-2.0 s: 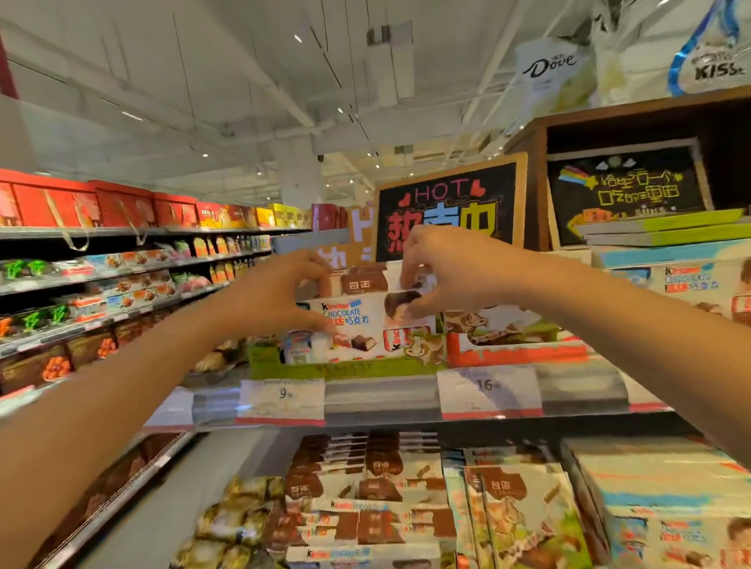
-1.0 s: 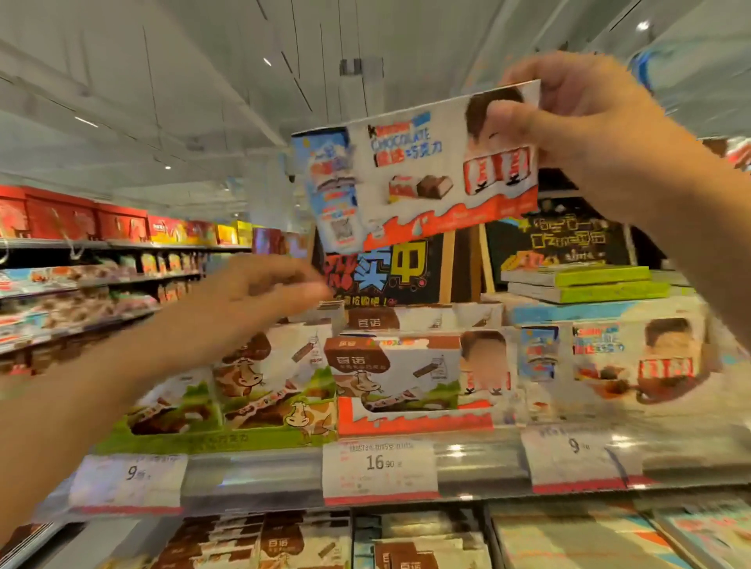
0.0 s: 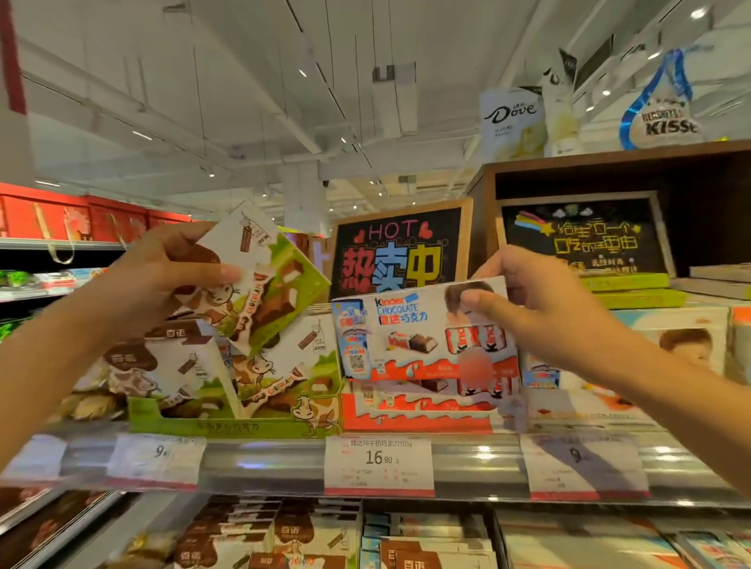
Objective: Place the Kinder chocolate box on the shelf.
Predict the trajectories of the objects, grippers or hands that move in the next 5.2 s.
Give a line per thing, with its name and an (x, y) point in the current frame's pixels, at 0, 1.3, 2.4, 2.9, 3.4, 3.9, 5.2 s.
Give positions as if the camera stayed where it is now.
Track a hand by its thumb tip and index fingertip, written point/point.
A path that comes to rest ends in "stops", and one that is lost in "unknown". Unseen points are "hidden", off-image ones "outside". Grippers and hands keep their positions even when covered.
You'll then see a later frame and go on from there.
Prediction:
white and red Kinder chocolate box: (425, 331) (429, 379) stops
green and white Bino chocolate box: (249, 278) (270, 341) (263, 372) (271, 371) (283, 370) (303, 365) hidden
green and white Bino chocolate box: (402, 321) (402, 321) (402, 321) (405, 320) (386, 255) (235, 320) (279, 364)
left hand: (235, 291)/(261, 244) (276, 332)/(274, 316) (235, 366)/(283, 322) (239, 363)/(285, 319) (259, 357)/(277, 331) (202, 336)/(211, 325) (162, 363)/(210, 323)
right hand: (457, 289)/(466, 286) (319, 296)/(309, 231) (389, 313)/(392, 293) (393, 326)/(390, 318) (383, 203)/(380, 196) (220, 276)/(217, 252) (264, 323)/(252, 302)

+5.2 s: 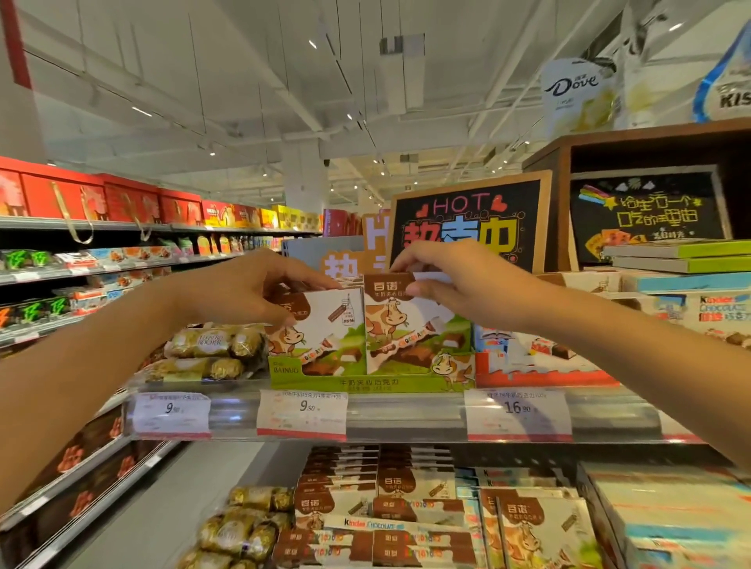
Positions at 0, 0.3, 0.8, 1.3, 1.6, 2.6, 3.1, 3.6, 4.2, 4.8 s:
white and red Kinder chocolate box: hidden hidden hidden (410, 264) (448, 210) (347, 209) (338, 209) (353, 214) (342, 198) (408, 195)
green and white Bino chocolate box: (555, 285) (555, 285) (555, 285) (555, 285) (555, 285) (494, 217) (420, 255) (396, 280) (432, 283) (432, 283)
white and red Kinder chocolate box: hidden hidden hidden hidden hidden hidden hidden hidden (427, 246) (562, 258)
left hand: (301, 326)/(343, 289) (388, 332)/(400, 271) (385, 323)/(396, 293) (393, 309)/(396, 284) (418, 234)/(361, 189) (337, 213)/(329, 203) (323, 219)/(315, 207) (333, 221)/(327, 214) (325, 207)/(318, 197) (396, 205)/(392, 191)
right hand: (404, 287)/(385, 268) (398, 302)/(384, 285) (409, 291)/(405, 296) (409, 236)/(422, 249) (479, 169)/(478, 177) (487, 182)/(478, 166) (393, 237)/(383, 224) (393, 296)/(389, 297) (443, 203)/(447, 205) (581, 216)/(581, 225)

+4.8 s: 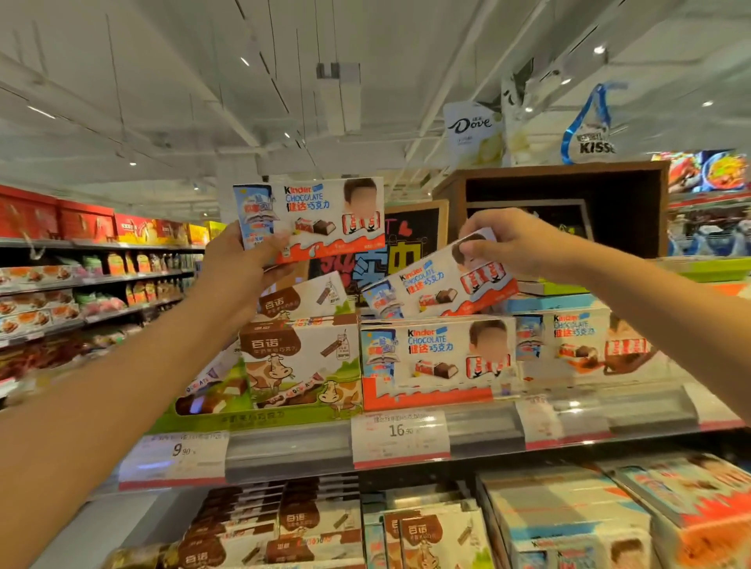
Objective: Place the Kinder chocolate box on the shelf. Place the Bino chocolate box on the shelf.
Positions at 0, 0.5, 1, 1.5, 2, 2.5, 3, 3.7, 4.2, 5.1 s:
white and red Kinder chocolate box: (309, 219) (363, 222) (443, 245) (430, 271) (429, 339) (430, 343) (436, 360) stops
white and red Kinder chocolate box: (440, 283) (428, 308) (429, 302) (429, 302) (429, 302) (429, 302) (429, 302) hidden hidden hidden
stack of green Bino chocolate boxes: (549, 286) (549, 286) (549, 286) (549, 286) (549, 286) (549, 286) (549, 286) (575, 278) (587, 273) (515, 261)
stack of green Bino chocolate boxes: (710, 269) (710, 269) (710, 269) (710, 269) (710, 269) (710, 269) (710, 269) (748, 266) outside (676, 223)
left hand: (285, 230)/(279, 216) (333, 226)/(330, 213) (413, 285)/(413, 234) (426, 345)/(419, 301) (380, 292)/(397, 280) (412, 325)/(409, 298) (552, 278)/(510, 267) (609, 293)/(550, 264) (610, 299)/(552, 267) (521, 299)/(506, 224)
right hand: (456, 244)/(459, 251) (464, 292)/(461, 291) (480, 217)/(468, 206) (480, 260)/(475, 252) (469, 331)/(464, 313) (469, 312)/(457, 297) (619, 222)/(608, 223) (724, 279)/(630, 262) (738, 278)/(653, 276) (614, 265)/(561, 176)

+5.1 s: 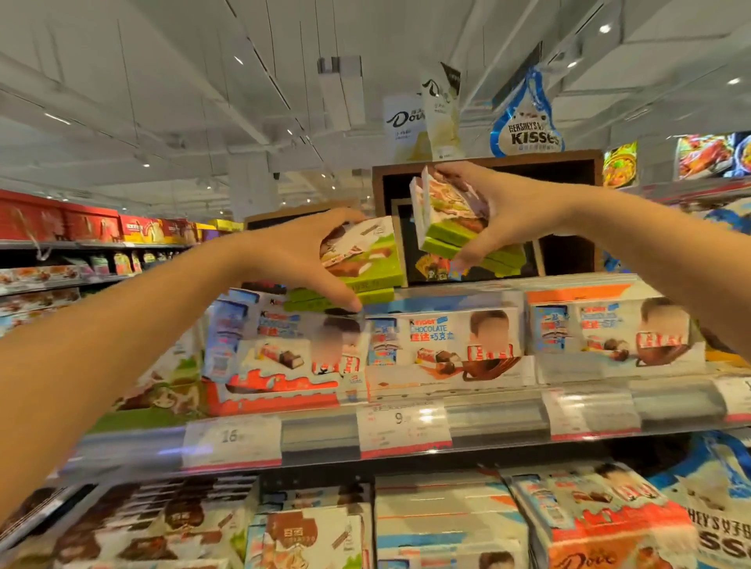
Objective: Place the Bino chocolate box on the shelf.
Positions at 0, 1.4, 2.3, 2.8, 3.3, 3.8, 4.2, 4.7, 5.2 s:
stack of green Bino chocolate boxes: (350, 265) outside outside (9, 353) (1, 354) (17, 366) outside outside outside
stack of green Bino chocolate boxes: (466, 225) (58, 299) (75, 335) (98, 326) (128, 316) (88, 336) (71, 349) (115, 364) (118, 369)
left hand: (363, 304)/(372, 225) (22, 385)/(44, 256) (26, 385)/(67, 271) (50, 390)/(103, 290) (60, 369)/(81, 303) (60, 382)/(116, 308) (33, 409)/(110, 317) (46, 385)/(89, 312) (45, 363)/(106, 322)
right hand: (454, 269)/(430, 174) (92, 369)/(103, 209) (111, 396)/(112, 255) (81, 358)/(152, 255) (124, 323)/(159, 264) (87, 347)/(116, 262) (61, 366)/(105, 281) (106, 378)/(113, 291) (94, 367)/(116, 306)

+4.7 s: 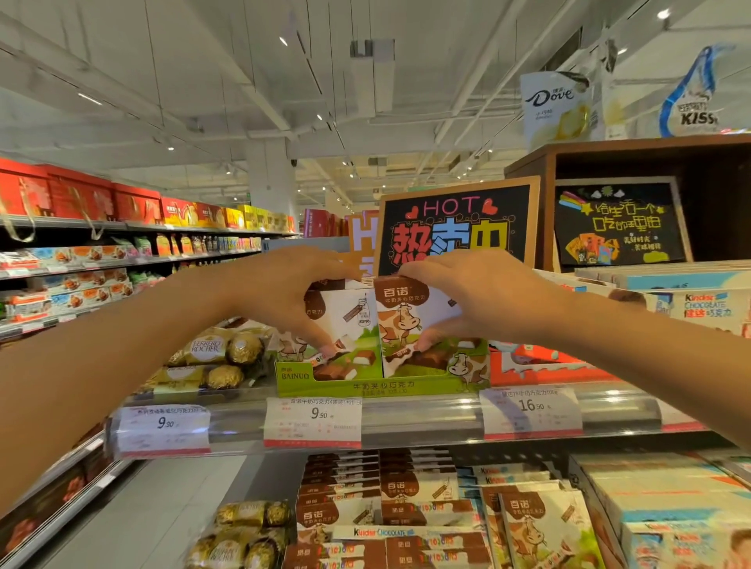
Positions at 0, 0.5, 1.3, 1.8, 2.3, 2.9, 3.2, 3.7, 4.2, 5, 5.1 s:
stack of green Bino chocolate boxes: (425, 328) (427, 334) (440, 344) stops
white and red Kinder chocolate box: (710, 312) (710, 312) (710, 312) (715, 317) (736, 287) (697, 243) (635, 281) (598, 312) (573, 308) (560, 305) (559, 309)
left hand: (344, 349)/(380, 276) (380, 324)/(382, 288) (644, 280)/(606, 254) (739, 314)/(709, 290) outside/(722, 259) (723, 223)/(698, 215) (662, 275)/(626, 262) (611, 303)/(614, 289) (592, 293)/(581, 280) (573, 287)/(554, 291) (576, 293)/(552, 294)
right hand: (408, 343)/(387, 258) (404, 331)/(392, 273) (687, 242)/(669, 224) outside outside outside outside (694, 167)/(685, 161) (663, 159)/(663, 149) (681, 151)/(691, 141) (678, 151)/(688, 139)

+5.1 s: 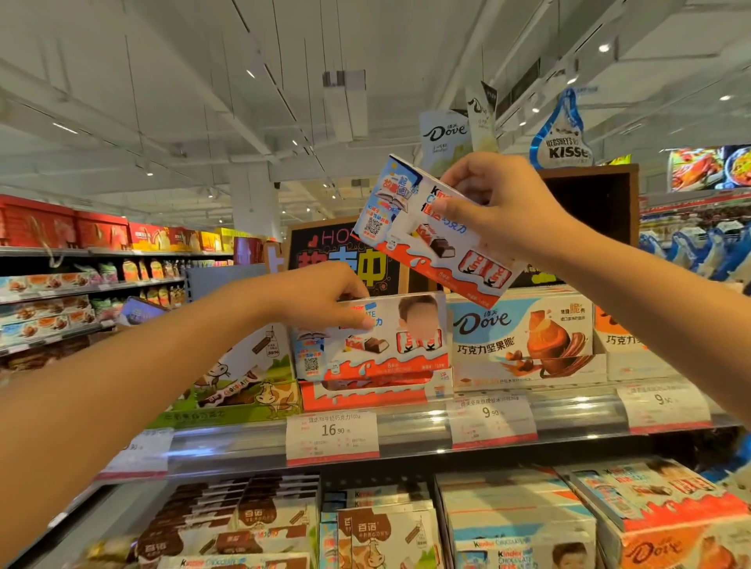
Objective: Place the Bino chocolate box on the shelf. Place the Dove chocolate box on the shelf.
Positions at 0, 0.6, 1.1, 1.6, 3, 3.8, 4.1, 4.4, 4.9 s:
white and red Kinder chocolate box: (370, 338) (386, 339) (377, 315) (378, 348) (383, 348) (381, 350) (384, 351) (377, 361) (377, 361)
white and red Kinder chocolate box: (440, 231) (450, 236) (434, 231) (443, 224) (361, 234) (360, 284) (358, 282) (374, 285) (374, 285)
left hand: (374, 323)/(369, 323) (391, 323)/(383, 318) (372, 302)/(374, 289) (379, 342)/(384, 315) (340, 338)/(340, 312) (344, 338)/(339, 243) (342, 332)/(349, 249) (389, 251)/(383, 228) (554, 290)/(541, 288)
right hand: (427, 199)/(438, 188) (436, 204)/(444, 194) (421, 196)/(431, 185) (432, 190)/(442, 183) (365, 212)/(372, 211) (361, 287)/(351, 275) (365, 290)/(359, 274) (435, 247)/(426, 243) (623, 281)/(611, 278)

